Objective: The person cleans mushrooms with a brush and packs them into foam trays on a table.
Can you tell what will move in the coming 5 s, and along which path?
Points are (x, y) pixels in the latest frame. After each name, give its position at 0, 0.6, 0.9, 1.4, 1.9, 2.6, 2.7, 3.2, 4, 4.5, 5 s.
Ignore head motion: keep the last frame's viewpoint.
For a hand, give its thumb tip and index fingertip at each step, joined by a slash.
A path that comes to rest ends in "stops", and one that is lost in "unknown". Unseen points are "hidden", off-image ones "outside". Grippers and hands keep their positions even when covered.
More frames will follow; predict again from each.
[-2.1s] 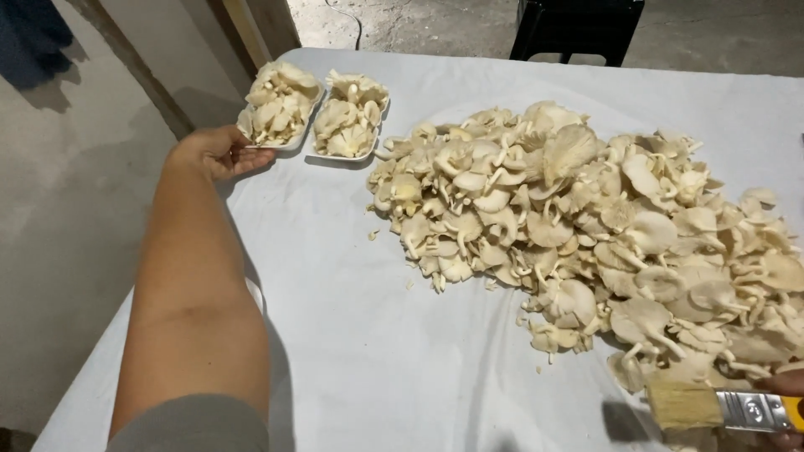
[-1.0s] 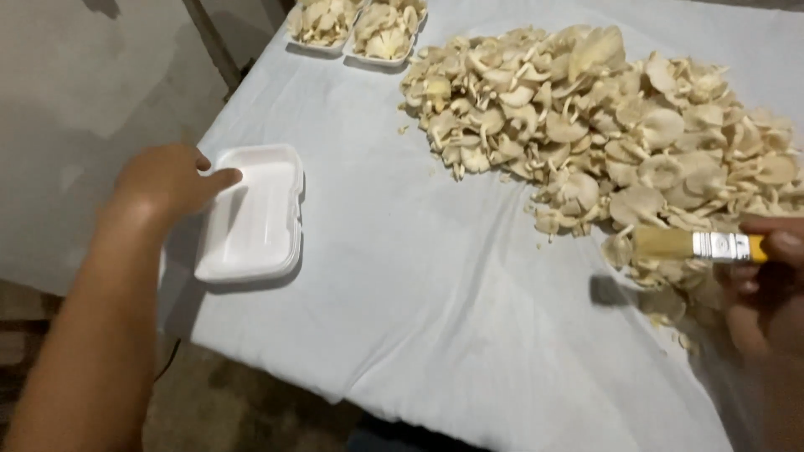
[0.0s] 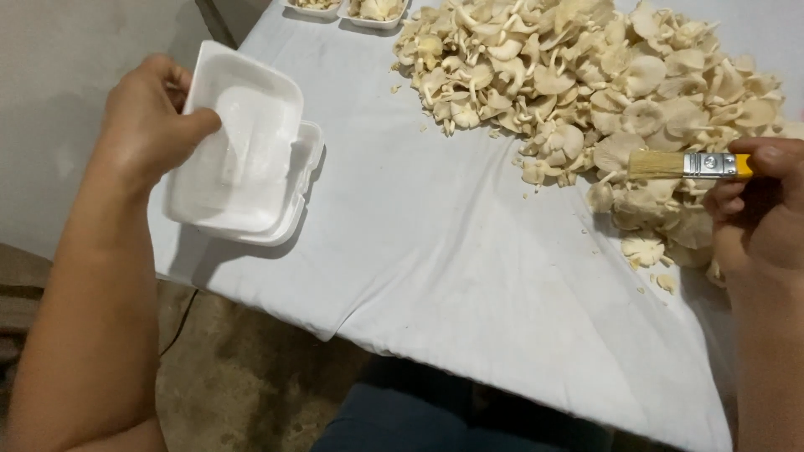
yellow-handled brush: (737, 164) (732, 160) (738, 154) (724, 164) (701, 171) (717, 169) (738, 162) (728, 168) (724, 168) (726, 167) (682, 181)
white foam tray: (239, 141) (402, 203) (527, 288) (525, 306) stops
small oyster mushroom: hidden hidden hidden hidden hidden (559, 152) (558, 164) (555, 231) stops
flat-capped oyster mushroom: hidden hidden hidden hidden (541, 168) (541, 168) (541, 168) (541, 168) (544, 172) (547, 174) (554, 150)
left hand: (206, 121)/(195, 101) (387, 181)/(372, 125) (506, 255)/(513, 197) (530, 167)/(542, 163) (524, 159)/(550, 142) (562, 188)/(580, 178) (574, 235)/(595, 238) (558, 249)/(538, 260) (568, 177)/(552, 179) (549, 177)/(559, 160) (551, 169)/(570, 151)
right hand: (756, 157)/(747, 156) (755, 152)/(749, 154) (760, 145)/(758, 148) (731, 155)/(720, 151) (684, 157)/(678, 151) (708, 160)/(703, 154) (736, 149)/(725, 145) (706, 151)/(700, 153) (710, 153)/(703, 154) (709, 153)/(705, 156) (650, 179)/(643, 162)

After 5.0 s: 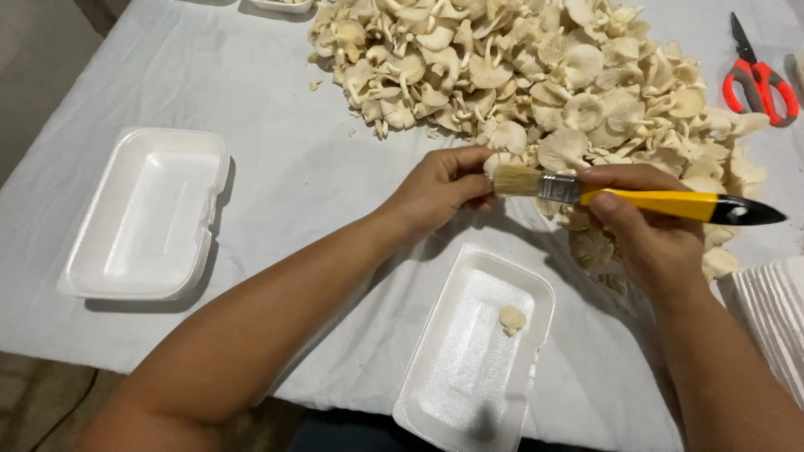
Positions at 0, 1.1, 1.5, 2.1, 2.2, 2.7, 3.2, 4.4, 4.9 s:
yellow-handled brush: (631, 198) (649, 193) (674, 175) stops
white foam tray: (475, 349) (475, 349) (475, 349) (480, 339) (492, 300) (466, 297) (466, 297) (454, 287) (333, 209)
flat-capped oyster mushroom: (496, 167) (491, 176) (425, 169) (330, 159) stops
small oyster mushroom: hidden hidden (476, 176) (476, 176) (476, 176) (476, 176) (470, 182) (357, 204) (357, 204)
left hand: (494, 186)/(513, 163) (505, 187)/(503, 192) (517, 304)/(511, 312) (496, 246)/(527, 237) (497, 210)/(515, 202) (480, 177)/(492, 162) (468, 173)/(473, 173) (455, 205)/(475, 213) (338, 130)/(339, 101)
right hand: (599, 196)/(589, 177) (612, 188)/(601, 178) (654, 162)/(643, 157) (656, 160)/(646, 155) (660, 157)/(645, 153) (660, 158)/(645, 155) (653, 163)/(643, 159) stops

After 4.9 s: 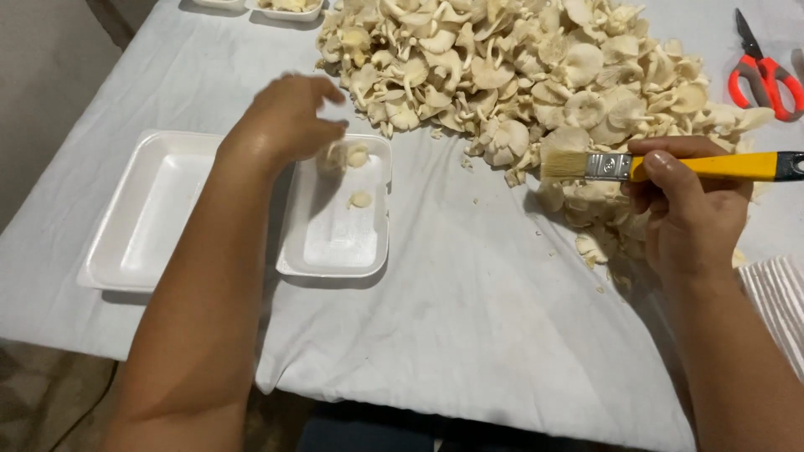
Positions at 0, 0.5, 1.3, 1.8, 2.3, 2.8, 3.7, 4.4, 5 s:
yellow-handled brush: (675, 167) (705, 159) (684, 172) (640, 191) (645, 194) (656, 186) (663, 183) (669, 179) (656, 182)
tiny oyster mushroom: hidden hidden (519, 219) (520, 213) (519, 199) (474, 190) (392, 174) stops
thin-stemmed oyster mushroom: hidden hidden (494, 228) (494, 228) (494, 228) (494, 228) (518, 198) (519, 197) (519, 221)
left hand: (342, 130)/(343, 103) (513, 173)/(528, 154) (481, 209)/(496, 204) (495, 191)/(516, 155) (492, 182)/(512, 156) (348, 169)/(364, 171) (514, 189)/(509, 184) (511, 189)/(512, 176) (512, 211)/(530, 173)
right hand: (653, 155)/(645, 151) (686, 140)/(681, 145) (643, 160)/(634, 157) (590, 190)/(590, 186) (591, 192)/(589, 190) (608, 180)/(600, 179) (646, 168)/(632, 166) (648, 168)/(636, 163) (624, 173)/(615, 167)

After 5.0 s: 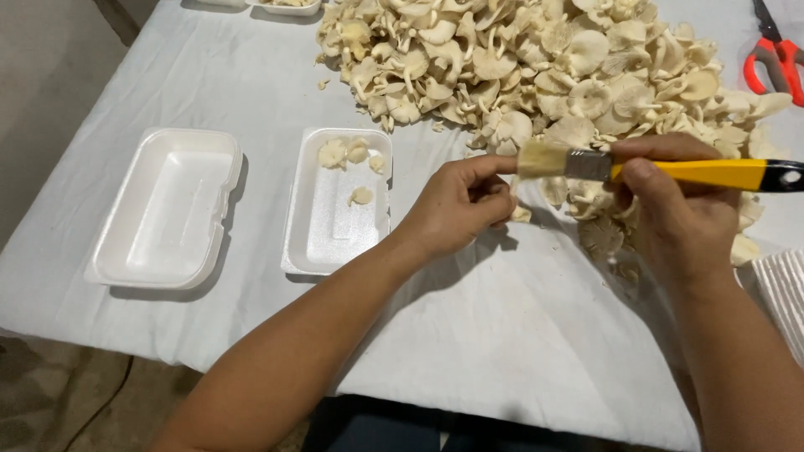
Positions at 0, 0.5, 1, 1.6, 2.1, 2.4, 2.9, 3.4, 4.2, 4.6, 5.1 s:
yellow-handled brush: (662, 171) (666, 166) (678, 158) (721, 141) (721, 142) (716, 144) (701, 148) (662, 168) stops
white foam tray: (337, 201) (337, 201) (337, 201) (366, 198) (348, 188) stops
thin-stemmed oyster mushroom: (519, 212) (450, 193) (370, 169) stops
round-capped oyster mushroom: hidden (555, 189) (555, 189) (555, 189) (554, 190) (553, 190) (536, 200) (525, 178) (519, 165) (516, 164) (512, 167)
left hand: (513, 203)/(532, 164) (340, 164)/(366, 169) (291, 163)/(301, 113) (328, 132)/(338, 79) (564, 232)/(569, 174) (559, 209)/(559, 170) (521, 201)/(521, 184) (519, 184)/(516, 169) (522, 178)/(522, 143) (515, 181)/(521, 138) (515, 185)/(535, 142)
right hand: (628, 161)/(620, 155) (640, 155)/(635, 151) (659, 145)/(651, 142) (718, 127)/(707, 124) (712, 127)/(710, 130) (710, 128)/(709, 133) (696, 131)/(696, 137) (635, 162)/(627, 153) (647, 164)/(640, 149) (635, 169)/(624, 157) (626, 162)/(625, 150)

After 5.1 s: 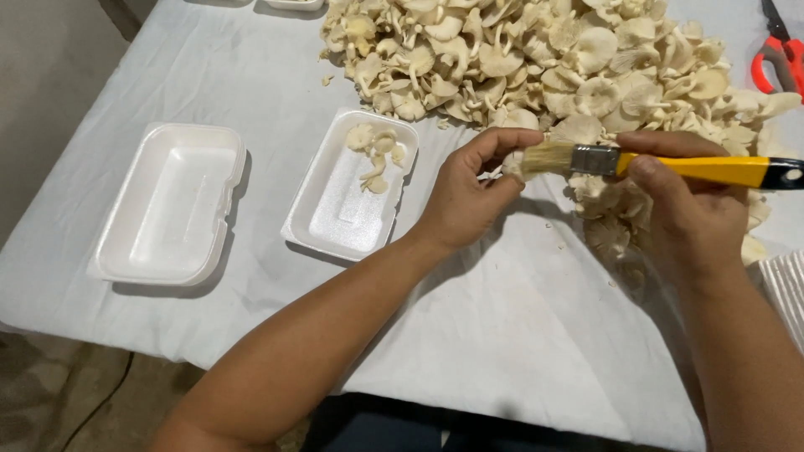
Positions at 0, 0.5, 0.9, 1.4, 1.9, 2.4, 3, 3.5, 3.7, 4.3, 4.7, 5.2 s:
yellow-handled brush: (666, 166) (674, 164) (663, 174) (686, 154) (770, 132) (781, 140) (668, 174) (669, 180) (701, 167) stops
round-capped oyster mushroom: (516, 166) (516, 162) (512, 168) (393, 160) (388, 159) stops
split-capped oyster mushroom: hidden hidden hidden hidden hidden (624, 177) (533, 174) (532, 185) (529, 187) (540, 201) (535, 197) (528, 179)
left hand: (519, 183)/(540, 141) (522, 175)/(540, 134) (516, 169)/(526, 145) (366, 156)/(387, 153) (445, 153)/(465, 182) (613, 188)/(624, 188) (530, 189)/(543, 163) (534, 200)/(552, 182) (529, 195)/(545, 179) (534, 207)/(558, 205) (534, 205)/(557, 192) (517, 190)/(531, 166)
right hand: (632, 161)/(631, 149) (640, 157)/(638, 145) (626, 169)/(621, 158) (661, 144)/(655, 138) (769, 118)/(762, 107) (762, 121)/(758, 108) (631, 173)/(613, 161) (640, 179)/(624, 168) (686, 160)/(689, 160) (694, 156)/(675, 148) stops

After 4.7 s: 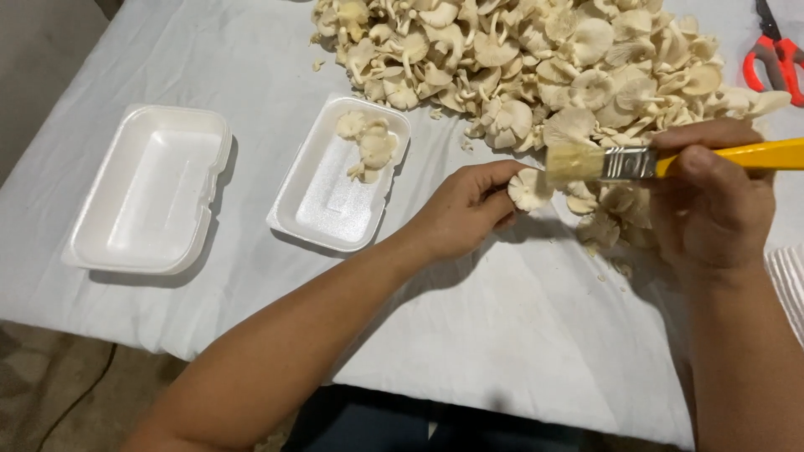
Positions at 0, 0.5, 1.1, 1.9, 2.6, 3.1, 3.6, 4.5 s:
yellow-handled brush: (695, 159) (696, 158) (695, 155) (678, 142) (659, 155) (657, 154) (668, 149) (724, 128)
split-capped oyster mushroom: (529, 188) (522, 171) (520, 164) (502, 144) (508, 161) (516, 172) (447, 103) hidden
left hand: (528, 196)/(551, 184) (511, 182)/(526, 157) (511, 172)/(523, 149) (498, 154)/(506, 130) (508, 165)/(524, 142) (517, 185)/(536, 154) (446, 113)/(453, 98) (404, 111)/(417, 130)
right hand: (687, 154)/(671, 140) (693, 151)/(676, 139) (689, 151)/(682, 119) (681, 138)/(690, 134) (661, 153)/(667, 144) (659, 152)/(658, 142) (672, 144)/(671, 138) (737, 131)/(746, 128)

